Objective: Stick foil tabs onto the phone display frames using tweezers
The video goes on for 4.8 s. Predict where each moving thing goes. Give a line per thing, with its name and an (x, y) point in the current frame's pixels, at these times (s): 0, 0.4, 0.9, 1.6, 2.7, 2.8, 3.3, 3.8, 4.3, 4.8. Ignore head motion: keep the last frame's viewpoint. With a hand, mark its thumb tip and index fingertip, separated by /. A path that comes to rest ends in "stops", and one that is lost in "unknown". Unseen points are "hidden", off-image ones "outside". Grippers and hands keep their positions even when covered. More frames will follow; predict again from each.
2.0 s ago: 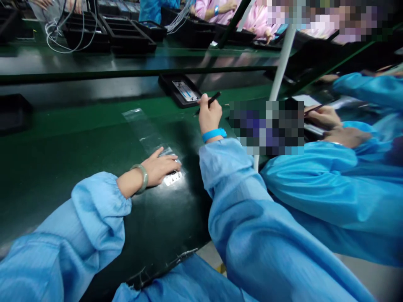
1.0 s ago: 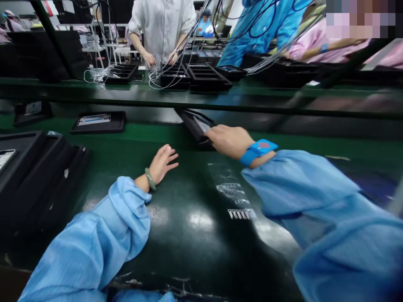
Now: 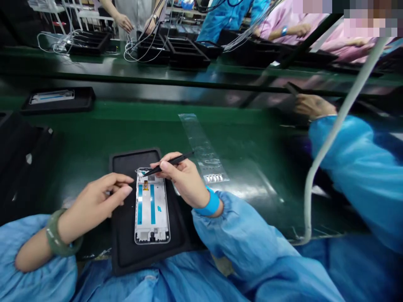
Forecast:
black tweezers: (166, 164) (167, 165) (168, 169) (165, 158) (161, 162) (161, 162) (158, 161) (163, 152) (160, 157) (159, 159)
left hand: (129, 187)/(128, 181) (140, 179)/(139, 183) (141, 181)/(139, 186) (137, 194)/(136, 183) (138, 193)/(135, 184) (138, 193)/(135, 184) (137, 192)/(141, 181) (140, 192)/(142, 180) stops
right hand: (161, 162)/(163, 162) (152, 167)/(155, 166) (153, 170)/(154, 169) (150, 160)/(155, 160) (148, 165)/(151, 166) (147, 164)/(151, 165) (145, 166)/(149, 164) (150, 154)/(154, 153) (146, 160)/(149, 159) (145, 162)/(147, 161)

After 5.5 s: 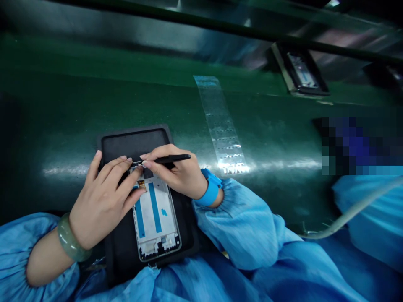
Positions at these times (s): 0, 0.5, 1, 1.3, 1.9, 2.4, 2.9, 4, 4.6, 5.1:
black tweezers: (165, 159) (170, 176) (174, 160) (169, 165) (169, 163) (164, 161) (167, 160) (155, 148) (162, 153) (167, 155)
right hand: (144, 165)/(145, 160) (150, 176)/(148, 171) (154, 165)/(154, 154) (150, 168)/(149, 161) (149, 165)/(150, 160) (147, 161)/(144, 160) (149, 162)/(149, 157) (139, 152)/(141, 152) (145, 154)/(146, 154) (147, 159)/(149, 156)

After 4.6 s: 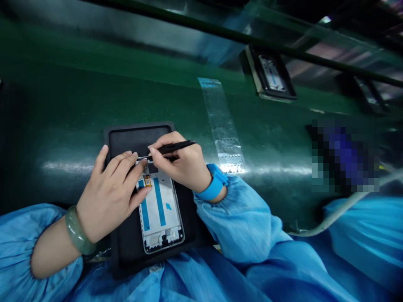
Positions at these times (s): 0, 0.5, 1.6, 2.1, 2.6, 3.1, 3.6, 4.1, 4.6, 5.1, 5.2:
black tweezers: (169, 148) (174, 151) (175, 177) (174, 184) (177, 184) (179, 175) (181, 174) (180, 156) stops
right hand: (153, 149)/(154, 150) (154, 154)/(156, 151) (152, 173)/(156, 171) (152, 173)/(152, 170) (154, 173)/(157, 171) (154, 169)/(157, 167) (156, 168)/(159, 168) (157, 161)/(160, 153) (156, 157)/(160, 152) (156, 155)/(160, 151) (157, 154)/(161, 150)

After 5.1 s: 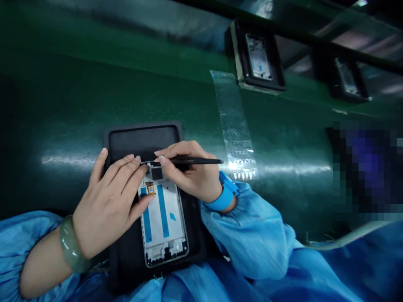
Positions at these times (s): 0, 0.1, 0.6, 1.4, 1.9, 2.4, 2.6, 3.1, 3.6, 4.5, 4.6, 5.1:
black tweezers: (186, 161) (187, 160) (189, 156) (181, 157) (182, 159) (194, 163) (199, 162) (274, 136) (291, 156) (312, 179) (320, 181) (308, 178)
black tray with phone display frame: (157, 208) (157, 208) (157, 208) (157, 208) (157, 208) (157, 208) (157, 208) (154, 212) (159, 220) (100, 61) (107, 24) outside
left hand: (151, 195)/(148, 167) (151, 195)/(148, 167) (151, 194)/(148, 166) (150, 192)/(147, 165) (150, 193)/(146, 166) (147, 189)/(144, 164) (142, 171)/(142, 157) (143, 159)/(139, 159) (139, 158)/(136, 154) (122, 91)/(120, 82) (113, 70)/(107, 54) (223, 190)/(237, 174)
right hand: (160, 160)/(165, 157) (161, 159)/(166, 155) (162, 158)/(166, 154) (159, 158)/(163, 157) (159, 160)/(163, 158) (168, 159)/(173, 158) (170, 159)/(176, 158) (272, 130)/(256, 129) (292, 147)/(277, 142) (305, 170)/(290, 160) (309, 171)/(296, 162) (291, 167)/(289, 162)

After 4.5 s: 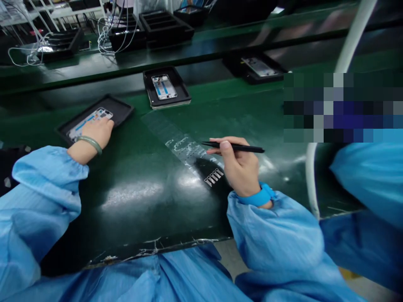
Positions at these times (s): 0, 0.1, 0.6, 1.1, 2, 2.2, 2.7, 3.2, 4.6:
black tweezers: (234, 147) (236, 146) (241, 148) (264, 170) (257, 163) (255, 159) (235, 151) (221, 153) (204, 145)
black tray with phone display frame: (94, 122) (97, 108) (89, 100) stops
black tray with phone display frame: (166, 87) (166, 87) (166, 87) (166, 87) (166, 87) (166, 87) (166, 87) (166, 87) (139, 150)
small foil tab: hidden hidden hidden hidden hidden hidden (200, 157) (188, 154) (174, 149)
left hand: (113, 132)/(111, 129) (107, 123)/(103, 117) (193, 176)/(201, 162) (210, 174)/(214, 168) (210, 178)/(223, 179) (212, 179)/(224, 182) (200, 158)/(198, 163) (189, 157)/(185, 161) (126, 183)/(128, 183)
right hand: (224, 142)/(219, 140) (225, 142)/(221, 140) (224, 145)/(228, 142) (242, 168)/(247, 164) (241, 164)/(244, 157) (241, 160)/(243, 154) (219, 146)/(223, 141) (199, 153)/(202, 146) (192, 142)/(198, 142)

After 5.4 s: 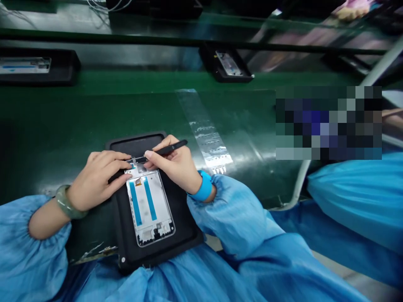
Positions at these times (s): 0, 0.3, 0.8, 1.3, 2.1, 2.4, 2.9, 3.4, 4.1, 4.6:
black tweezers: (163, 151) (163, 152) (164, 152) (164, 152) (161, 152) (168, 139) (161, 141) (159, 144) (162, 142) (159, 144)
left hand: (129, 175)/(131, 166) (130, 177)/(131, 169) (130, 177)/(131, 169) (130, 178)/(131, 169) (131, 177)/(137, 167) (132, 178)/(137, 165) (132, 177)/(138, 163) (132, 177)/(137, 164) (130, 175)/(139, 163) (133, 177)/(133, 168)
right hand: (144, 153)/(157, 151) (143, 156)/(155, 154) (143, 158)/(155, 154) (144, 157)/(154, 155) (144, 155)/(153, 152) (146, 143)/(154, 139) (142, 148)/(148, 144) (141, 151)/(146, 147) (142, 150)/(148, 146) (139, 152)/(144, 149)

